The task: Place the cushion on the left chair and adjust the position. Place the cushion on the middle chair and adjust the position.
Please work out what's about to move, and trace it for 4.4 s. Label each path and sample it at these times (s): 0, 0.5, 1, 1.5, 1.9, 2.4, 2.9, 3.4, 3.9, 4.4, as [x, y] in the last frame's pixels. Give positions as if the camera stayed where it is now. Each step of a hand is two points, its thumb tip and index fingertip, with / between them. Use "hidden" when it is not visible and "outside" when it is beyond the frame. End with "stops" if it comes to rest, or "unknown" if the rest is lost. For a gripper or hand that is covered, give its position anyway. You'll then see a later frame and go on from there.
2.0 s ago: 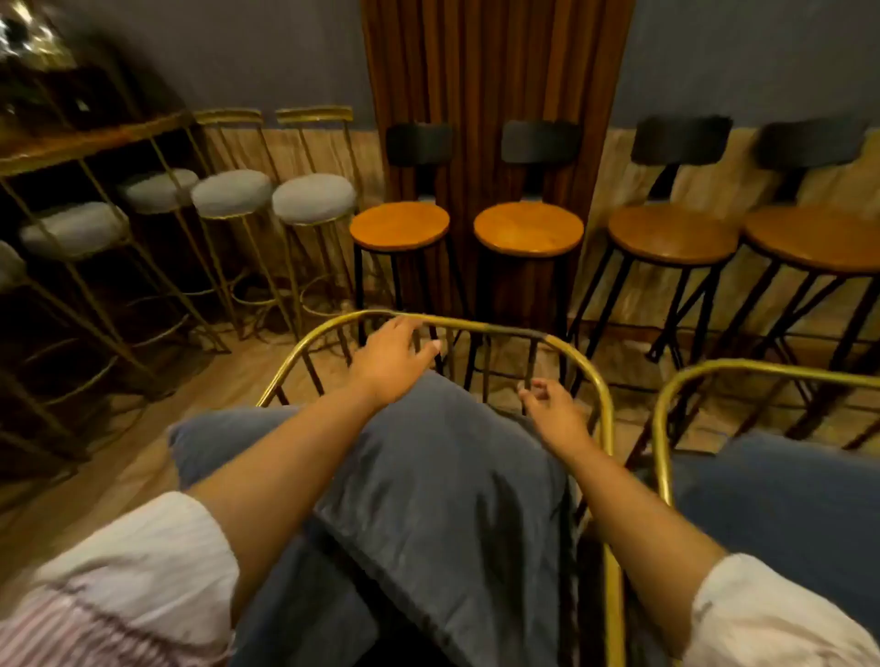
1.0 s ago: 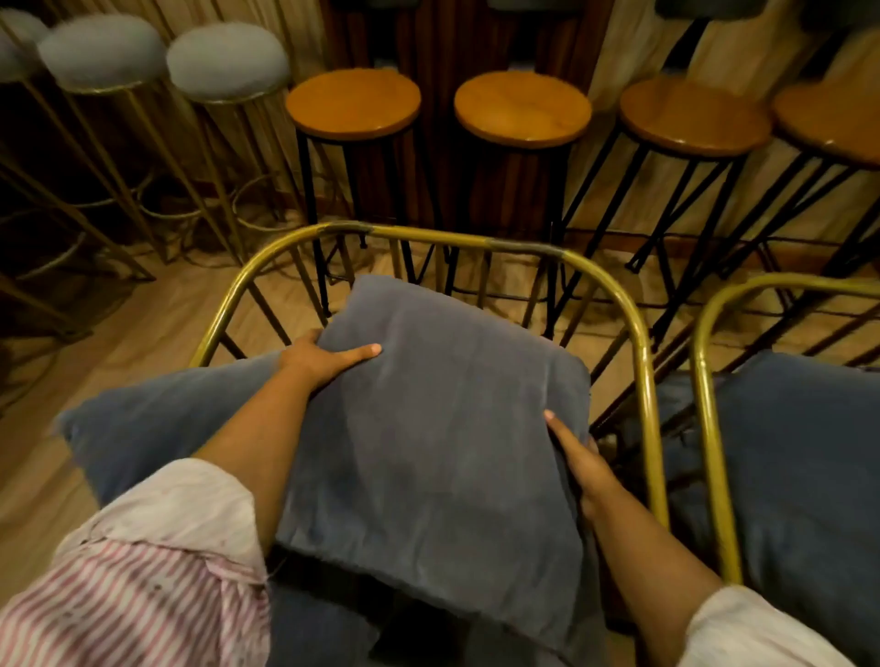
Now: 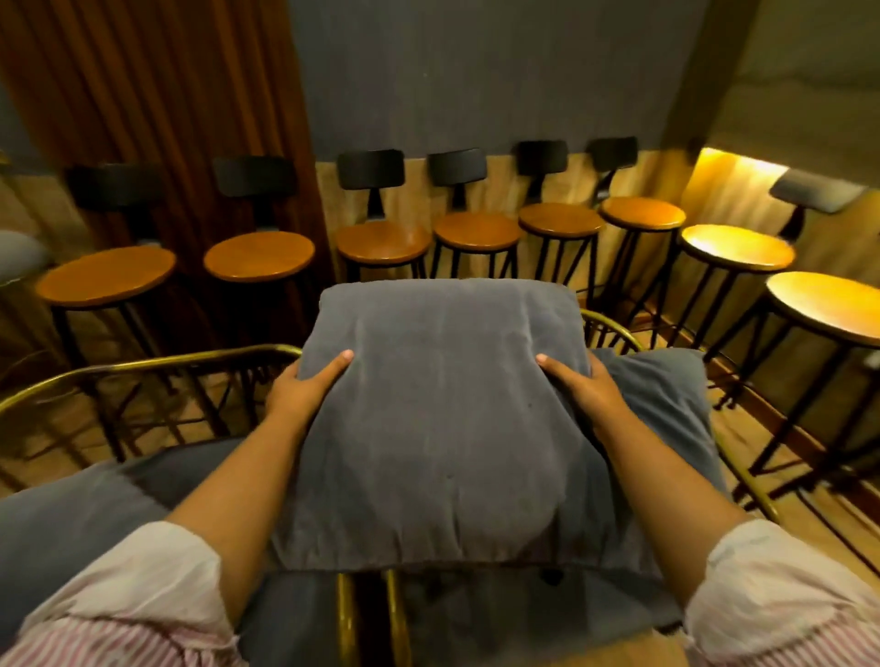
grey-blue velvet cushion: [447, 419] [505, 424] [506, 427] [510, 400] stops
grey-blue velvet cushion: [66, 536] [66, 536] [66, 536] [66, 536] [66, 536] outside [58, 631] [156, 603] [233, 639] [233, 628]
left hand: [355, 345]/[328, 355] [454, 354]/[417, 346] [452, 363]/[423, 361] [400, 451]/[380, 425] [4, 617]/outside outside outside outside [50, 602]/[29, 600] [95, 598]/[69, 599]
right hand: [535, 353]/[557, 341] [573, 339]/[610, 334] [571, 340]/[591, 333] [464, 414]/[471, 407] [197, 511]/[211, 495] [105, 534]/[139, 527] [132, 512]/[182, 512] [181, 504]/[228, 501] [243, 550]/[294, 545] [240, 544]/[260, 547]

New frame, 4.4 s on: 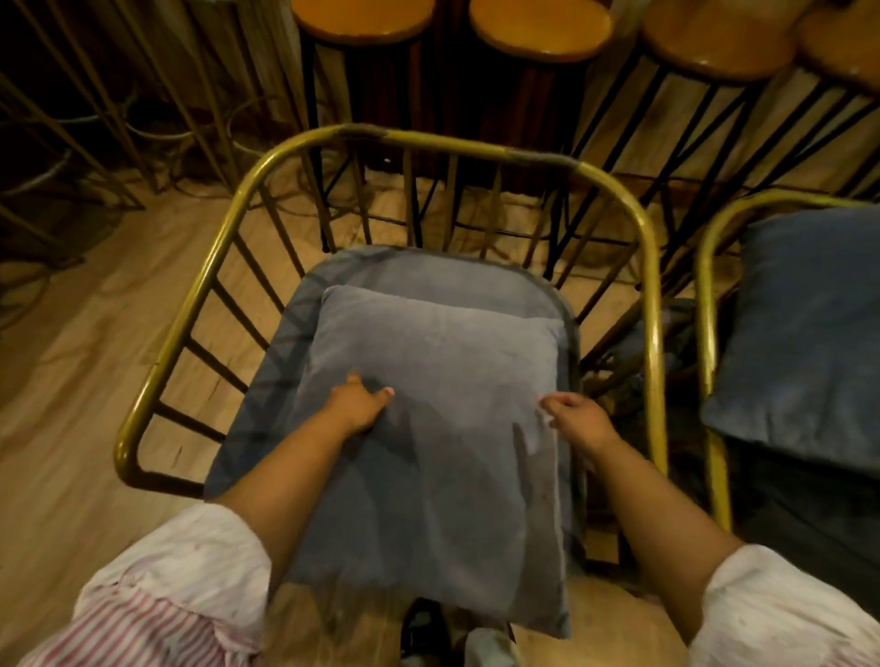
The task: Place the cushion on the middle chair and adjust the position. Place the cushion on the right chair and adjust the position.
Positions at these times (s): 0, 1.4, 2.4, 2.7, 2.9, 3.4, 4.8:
grey-blue velvet cushion: [811, 337] [807, 386] [668, 239] [519, 212] [494, 171] [483, 150] [511, 177]
left hand: [390, 390]/[357, 376] outside/[787, 277] [718, 0]/[580, 69] [411, 83]/[327, 49] [388, 115]/[328, 92] [399, 165]/[357, 127] [733, 326]/[689, 300]
right hand: [537, 398]/[543, 405] outside outside [743, 105]/[766, 132] [630, 159]/[685, 124] [546, 189]/[617, 154] [830, 369]/[871, 343]

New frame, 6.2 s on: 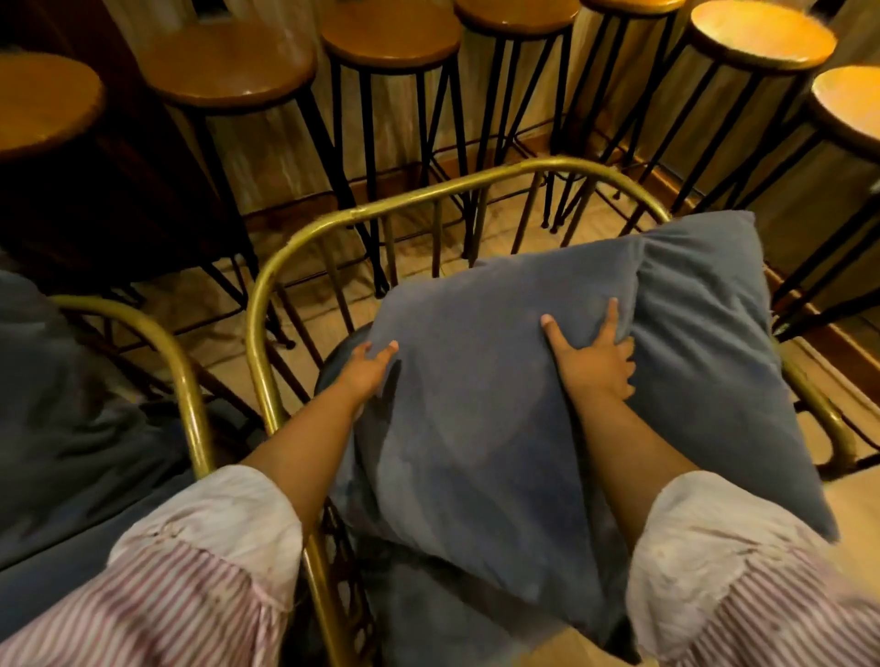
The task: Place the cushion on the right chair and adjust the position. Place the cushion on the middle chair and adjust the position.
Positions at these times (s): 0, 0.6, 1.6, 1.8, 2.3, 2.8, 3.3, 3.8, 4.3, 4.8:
grey-blue velvet cushion: [495, 419] [488, 416] outside outside outside outside outside stops
grey-blue velvet cushion: [715, 364] [715, 364] [715, 364] [715, 364] [715, 364] [715, 364] [715, 364] [715, 364] [639, 376] [623, 371]
left hand: [395, 340]/[370, 344] [397, 346]/[361, 359] [214, 540]/[133, 385] outside outside outside outside [549, 508]/[471, 470] [544, 367]/[504, 366] [532, 352]/[481, 376]
right hand: [546, 314]/[620, 299] [565, 331]/[631, 312] [794, 308]/[849, 226] [469, 425]/[550, 313] outside outside/[51, 553] outside/[193, 599] [724, 498]/[728, 444] [720, 339]/[763, 325] [715, 353]/[764, 321]

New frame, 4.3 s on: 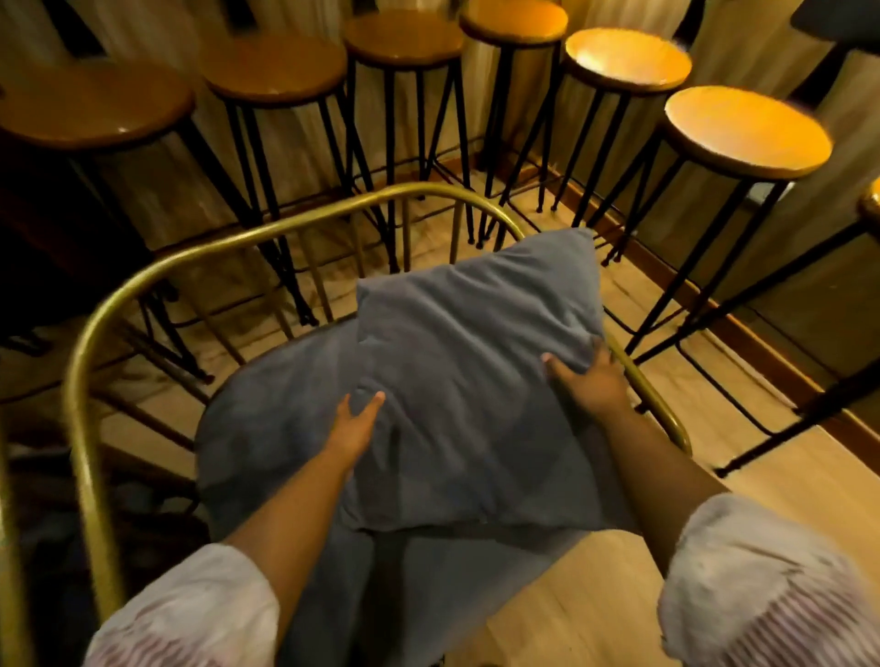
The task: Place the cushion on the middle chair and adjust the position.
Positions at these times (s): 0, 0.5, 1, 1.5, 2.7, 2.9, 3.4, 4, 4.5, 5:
grey-blue velvet cushion: outside outside outside outside outside outside outside outside outside [313, 359]
grey-blue velvet cushion: [481, 392] [487, 386] [419, 448] [439, 504] [373, 441] stops
left hand: [382, 391]/[356, 392] [393, 375]/[357, 402] [306, 448]/[258, 487] [356, 522]/[299, 563] outside outside outside unknown
right hand: [541, 352]/[592, 334] [552, 363]/[600, 329] [491, 386]/[507, 340] [497, 432]/[527, 388] outside outside outside outside [244, 409]/[334, 353] [408, 227]/[442, 222]

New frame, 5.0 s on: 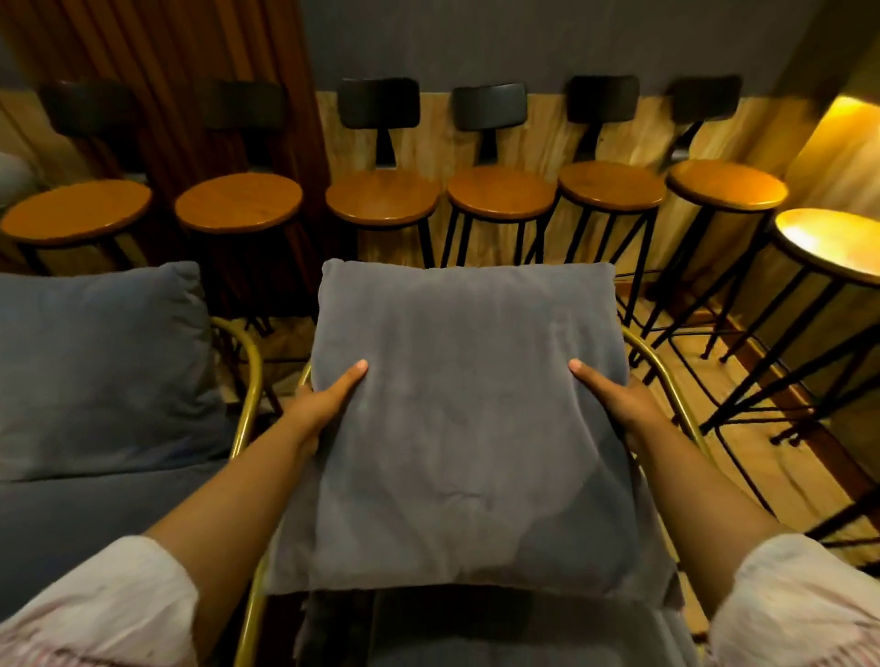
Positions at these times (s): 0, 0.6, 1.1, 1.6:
grey-blue velvet cushion: [467, 426] [487, 306] [486, 346] [488, 348]
left hand: [364, 359]/[324, 377] [407, 317]/[381, 317] [405, 341]/[378, 362] [422, 374]/[403, 374]
right hand: [571, 359]/[598, 359] [561, 304]/[580, 308] [560, 346]/[584, 357] [518, 395]/[542, 377]

